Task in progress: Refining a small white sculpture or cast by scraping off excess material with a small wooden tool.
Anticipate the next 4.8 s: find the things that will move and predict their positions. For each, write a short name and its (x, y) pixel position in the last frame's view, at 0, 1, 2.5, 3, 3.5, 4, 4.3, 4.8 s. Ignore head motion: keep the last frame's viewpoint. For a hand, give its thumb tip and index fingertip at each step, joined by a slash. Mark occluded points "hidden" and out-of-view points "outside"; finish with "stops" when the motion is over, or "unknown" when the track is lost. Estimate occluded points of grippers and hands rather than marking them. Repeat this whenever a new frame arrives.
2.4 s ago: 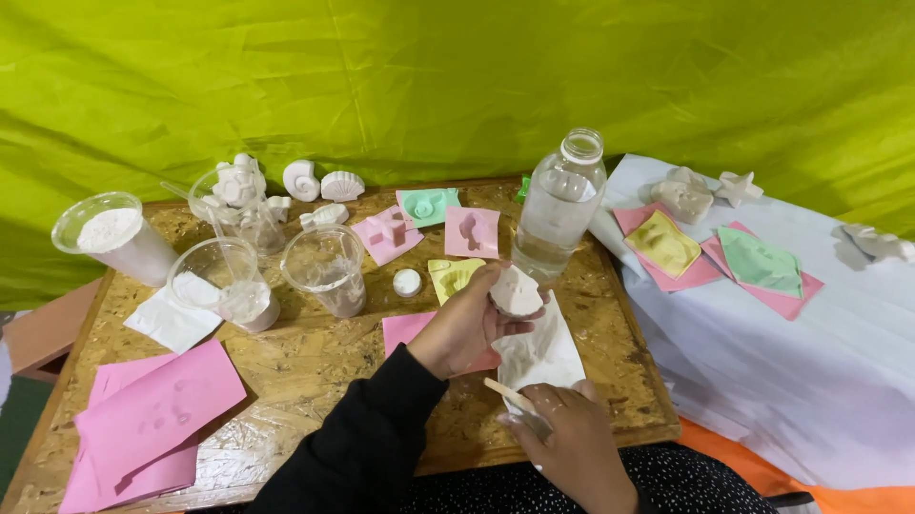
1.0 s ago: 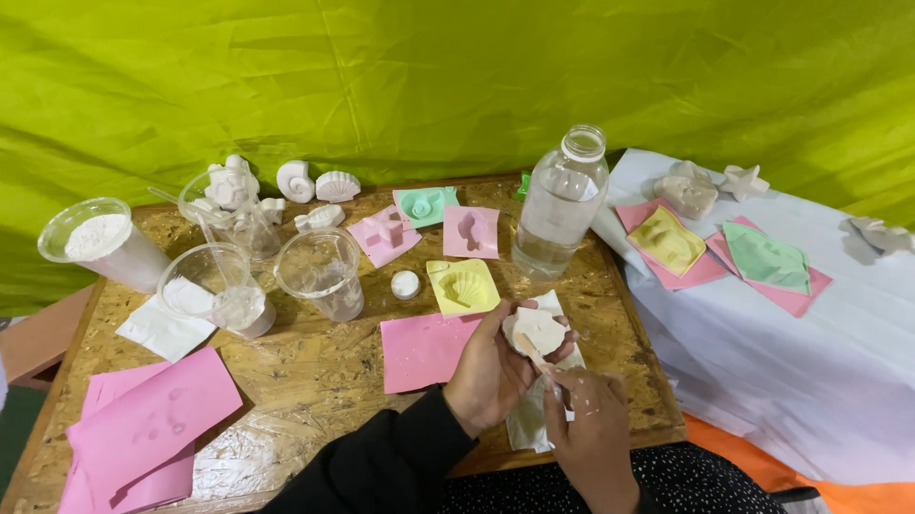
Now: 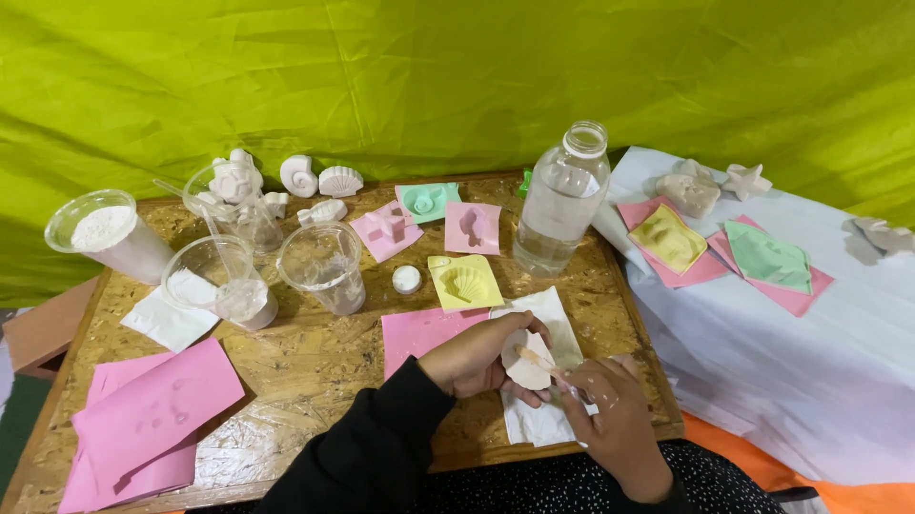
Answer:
left hand: (537, 316)/(550, 345) (541, 331)/(547, 358) (532, 302)/(551, 353) (535, 307)/(552, 353) (538, 311)/(552, 360) (536, 307)/(564, 354) (529, 301)/(550, 348) (529, 299)/(550, 356)

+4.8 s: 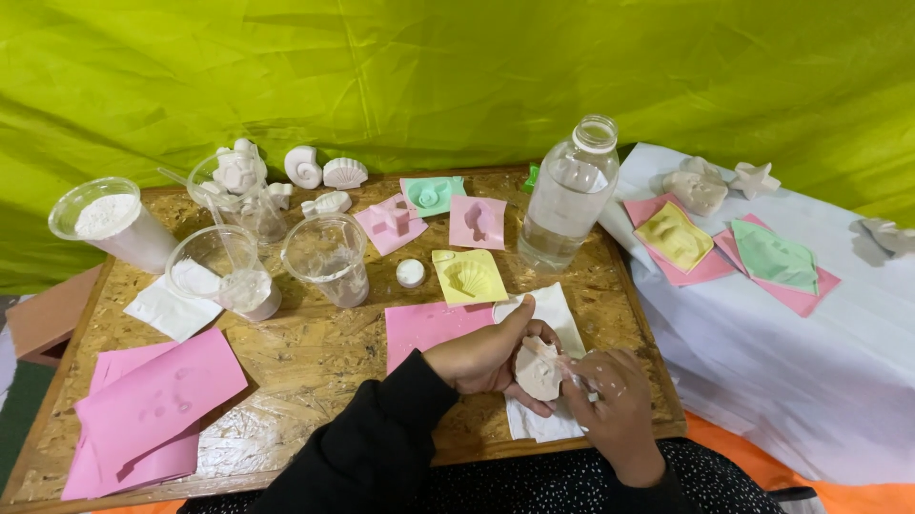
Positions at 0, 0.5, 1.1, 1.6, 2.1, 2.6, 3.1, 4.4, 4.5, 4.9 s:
white plaster seashell cast: (539, 368) (540, 363) (535, 345) (540, 336) (548, 324) (547, 320) (548, 324) (542, 366) stops
small flat wooden stick: (553, 360) (564, 357) (559, 359) (610, 338) (562, 355) (560, 349) (550, 357) (571, 353) (564, 364) (569, 351)
left hand: (535, 295)/(555, 353) (534, 293)/(558, 345) (539, 297)/(550, 327) (532, 292)/(558, 309) (527, 292)/(560, 290) (524, 293)/(562, 290) (528, 296)/(560, 295) (548, 324)/(574, 354) (549, 325)/(572, 354) (547, 316)/(581, 349)
right hand: (566, 376)/(574, 370) (572, 371)/(581, 368) (575, 378)/(582, 376) (619, 358)/(624, 348) (569, 376)/(569, 357) (568, 376)/(572, 367) (563, 382)/(566, 374) (582, 373)/(584, 370) (577, 378)/(579, 376) (583, 370)/(588, 369)

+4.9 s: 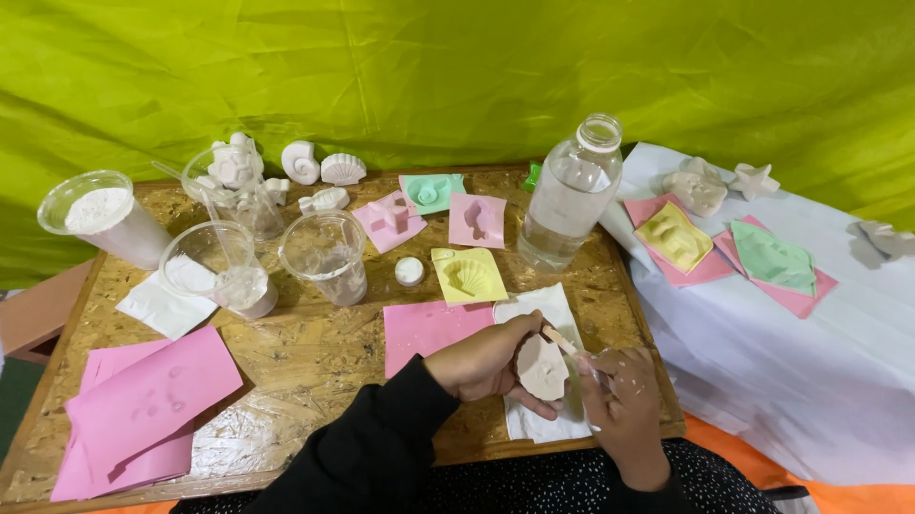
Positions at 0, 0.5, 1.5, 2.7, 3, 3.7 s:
white plaster seashell cast: (542, 367) (543, 366) (543, 359) (548, 324) (547, 314) (547, 310)
small flat wooden stick: (569, 348) (566, 353) (567, 345) (597, 342) (583, 345) (579, 346)
left hand: (548, 313)/(581, 346) (547, 310)/(578, 357) (546, 307)/(580, 348) (539, 298)/(562, 294) (531, 290)/(548, 289) (527, 288)/(551, 280)
right hand: (583, 368)/(588, 367) (571, 369)/(578, 365) (579, 368)/(584, 363) (618, 365)/(615, 352) (588, 373)/(592, 348) (583, 372)/(584, 354)

